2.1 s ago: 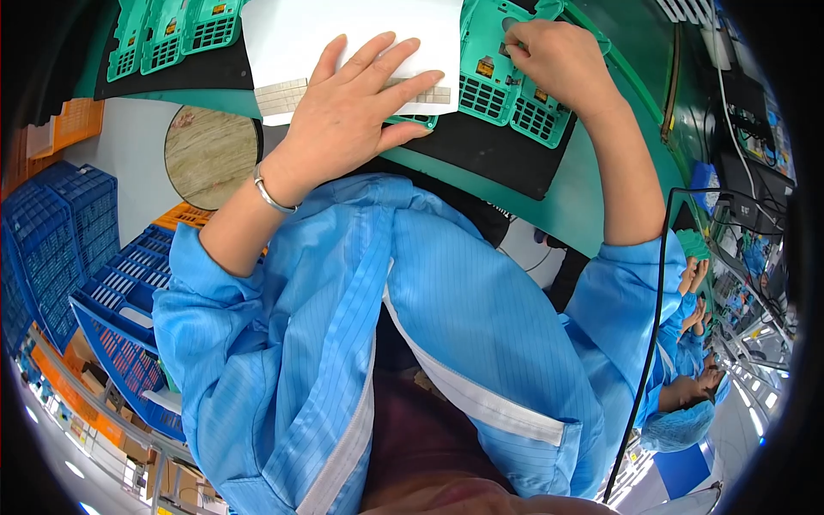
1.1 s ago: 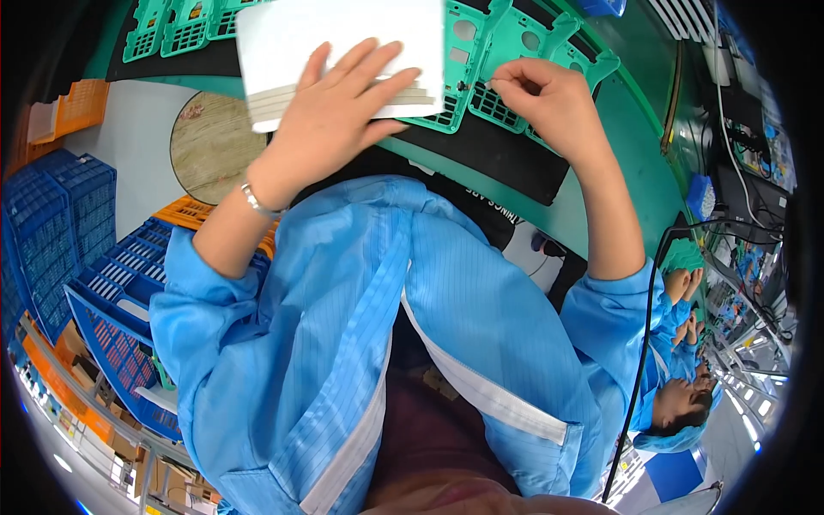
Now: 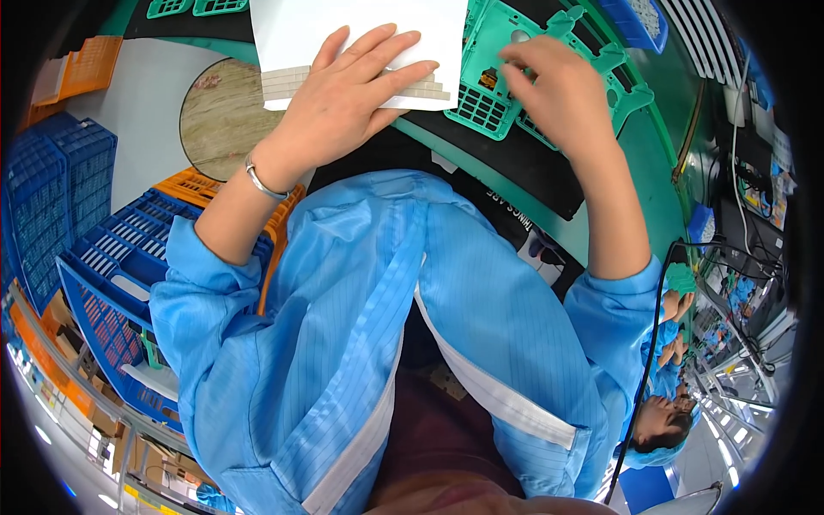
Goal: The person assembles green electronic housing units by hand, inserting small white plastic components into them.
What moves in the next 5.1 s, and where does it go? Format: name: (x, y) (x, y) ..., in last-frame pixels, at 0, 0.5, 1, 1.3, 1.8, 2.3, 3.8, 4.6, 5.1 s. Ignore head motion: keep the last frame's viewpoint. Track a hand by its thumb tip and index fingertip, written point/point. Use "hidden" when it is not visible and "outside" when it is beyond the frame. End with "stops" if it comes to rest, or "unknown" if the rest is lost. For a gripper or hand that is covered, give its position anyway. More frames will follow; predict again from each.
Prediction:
white sticker sheet: (358, 32) (363, 31) (338, 53) (338, 51) (336, 53) (333, 55) outside (136, 6) outside
black mat with four green housings: (496, 103) (496, 103) (496, 103) (496, 103) (496, 103) (496, 103) (607, 162) outside outside
black mat with four green housings: (212, 10) (212, 10) (212, 10) (212, 10) (212, 10) (212, 10) (212, 10) outside outside
left hand: (391, 104)/(431, 67) (394, 103)/(437, 66) (360, 117)/(405, 83) (360, 117)/(405, 83) unknown
right hand: (510, 68)/(511, 62) (462, 93)/(472, 97) (486, 18)/(485, 20) (477, 10)/(480, 15) (474, 9)/(481, 10) (590, 78)/(593, 68) (612, 188)/(617, 180) outside outside

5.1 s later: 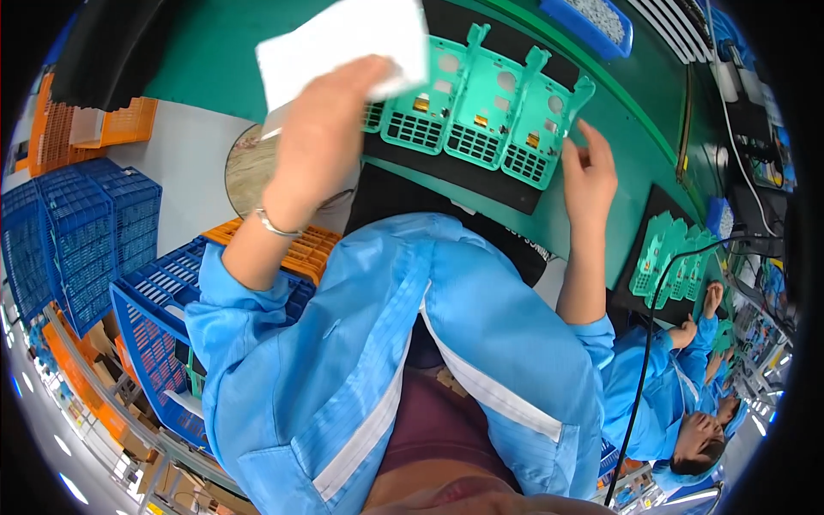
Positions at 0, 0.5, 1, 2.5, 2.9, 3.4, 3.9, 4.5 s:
white sticker sheet: (342, 54) (412, 100) (413, 103) hidden (408, 100) (405, 98) (399, 98) (391, 98)
left hand: (358, 101)/(386, 66) (445, 165)/(462, 129) (441, 163)/(462, 130) unknown
right hand: (569, 144)/(581, 124) (483, 141)/(482, 140) (495, 143)/(496, 140) (552, 123)/(555, 123) (550, 124)/(551, 118) (467, 131)/(475, 133) (473, 127)/(473, 122) (504, 120)/(504, 117)

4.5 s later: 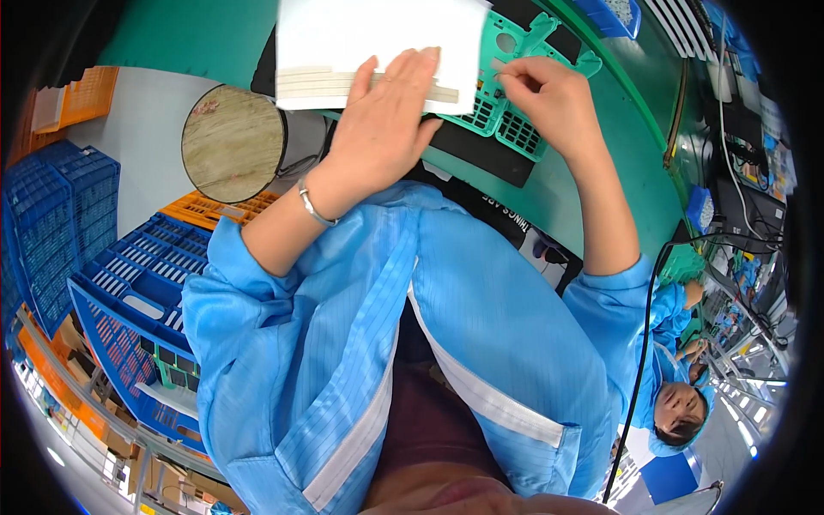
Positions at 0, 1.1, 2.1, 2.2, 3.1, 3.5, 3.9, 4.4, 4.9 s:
white sticker sheet: (379, 45) (360, 37) (287, 34) (285, 35) (277, 43) (274, 32) (270, 33) (253, 42) (238, 50)
left hand: (429, 120)/(433, 54) (419, 115)/(419, 49) (370, 104)/(341, 28) (366, 104)/(337, 29) (353, 101)/(324, 28) (355, 103)/(314, 27) (345, 102)/(302, 27) unknown
right hand: (506, 83)/(505, 80) (509, 61)/(511, 61) (455, 45)/(458, 49) (452, 46)/(456, 49) (444, 37)/(445, 35) (335, 45)/(336, 45) (341, 45)/(345, 46) (378, 11)/(384, 14) (377, 12)/(383, 12)

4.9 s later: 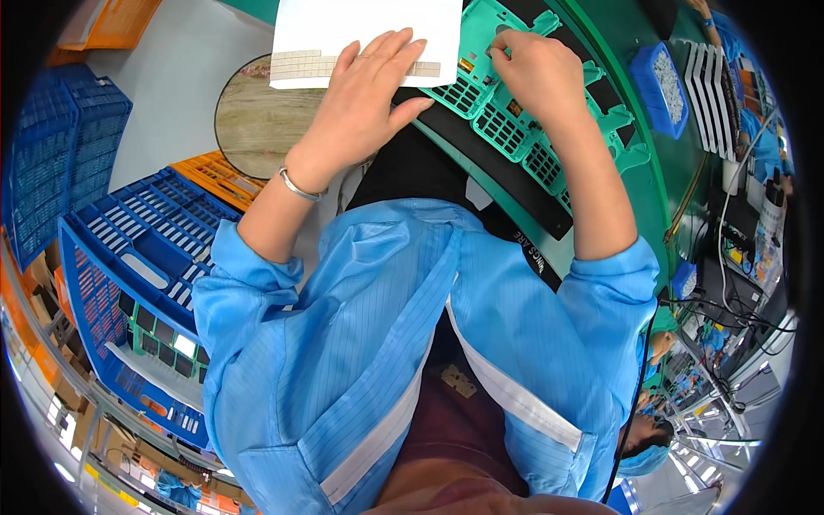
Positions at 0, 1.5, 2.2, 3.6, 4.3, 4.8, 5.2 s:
white sticker sheet: (367, 28) (685, 68) stops
handful of small white plastic parts: hidden (676, 100) (589, 117) (592, 227) (596, 237) (597, 237) (597, 220)
left hand: (419, 98)/(425, 45) (686, 79)/(682, 87) (614, 95)/(612, 95) (621, 200)/(620, 222) (617, 235)/(611, 237) (617, 235)/(614, 234) (614, 214)/(611, 220)
right hand: (502, 50)/(502, 51) (689, 108)/(685, 98) (612, 158)/(610, 143) (607, 226)/(607, 217) unknown

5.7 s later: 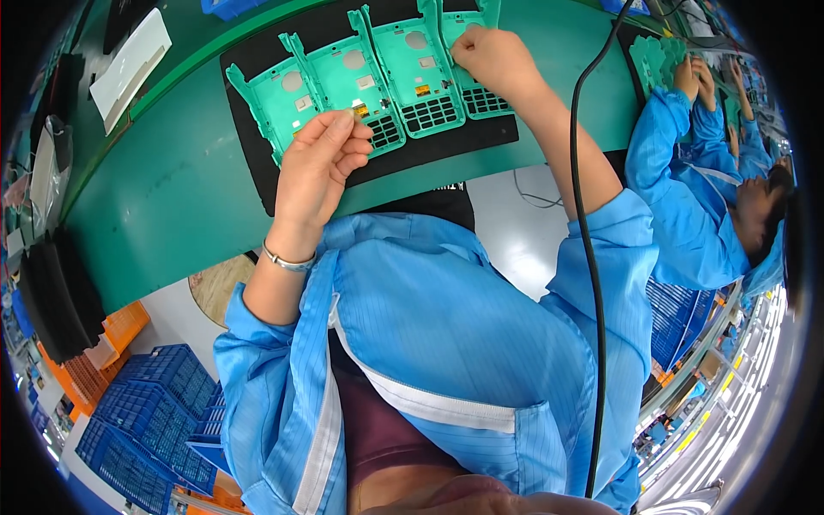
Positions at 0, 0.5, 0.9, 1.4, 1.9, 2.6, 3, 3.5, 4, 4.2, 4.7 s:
handful of small white plastic parts: (333, 151) (330, 129) (339, 138) (330, 149) (299, 159) (288, 157) (299, 167) (263, 174) (240, 187) (240, 186) (249, 186)
left hand: (340, 119)/(356, 113) (321, 106)/(347, 90) (322, 108)/(353, 93) (330, 118)/(349, 100) (295, 131)/(304, 122) (278, 125)/(292, 115) (289, 133)/(305, 124) (248, 147)/(263, 127) (224, 159)/(236, 152) (226, 156)/(237, 149) (234, 156)/(244, 140)
right hand: (461, 54)/(462, 54) (479, 76)/(457, 57) (382, 113)/(377, 107) (394, 82)/(396, 77) (397, 72)/(404, 70) (413, 90)/(392, 76) (321, 130)/(322, 119) (340, 97)/(350, 91) (343, 95)/(352, 90) (345, 98)/(347, 92) (352, 108)/(330, 98)

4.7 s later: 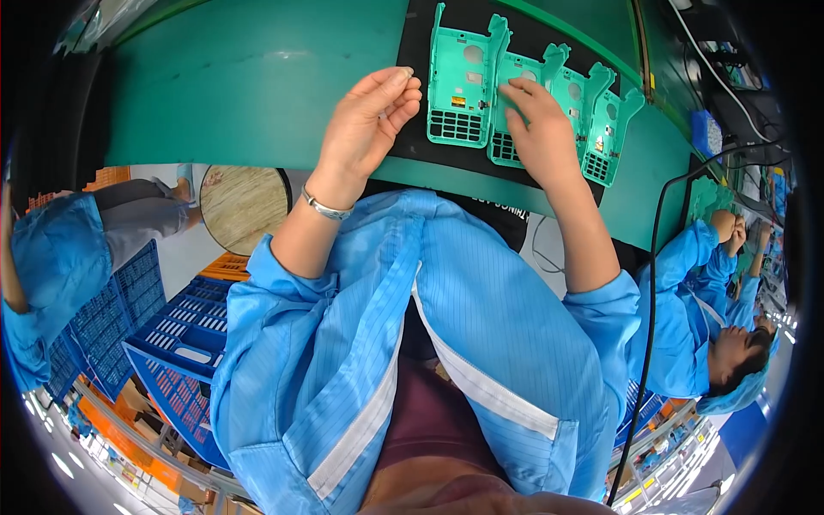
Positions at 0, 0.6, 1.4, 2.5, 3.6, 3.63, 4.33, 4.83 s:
handful of small white plastic parts: (385, 112) (385, 117) (371, 118) (375, 115) (365, 113) (364, 115) (372, 118) outside
left hand: (394, 76)/(406, 69) (393, 80)/(406, 79) (372, 87)/(389, 77) (380, 87)/(395, 74) (383, 90)/(386, 77) (384, 91)/(386, 77) (389, 97)/(390, 81) outside
right hand: (511, 109)/(499, 89) (440, 94)/(434, 81) (451, 70)/(449, 72) (455, 80)/(464, 69) (540, 125)/(533, 100) (532, 126)/(523, 100) (461, 103)/(442, 75) (560, 138)/(554, 111)

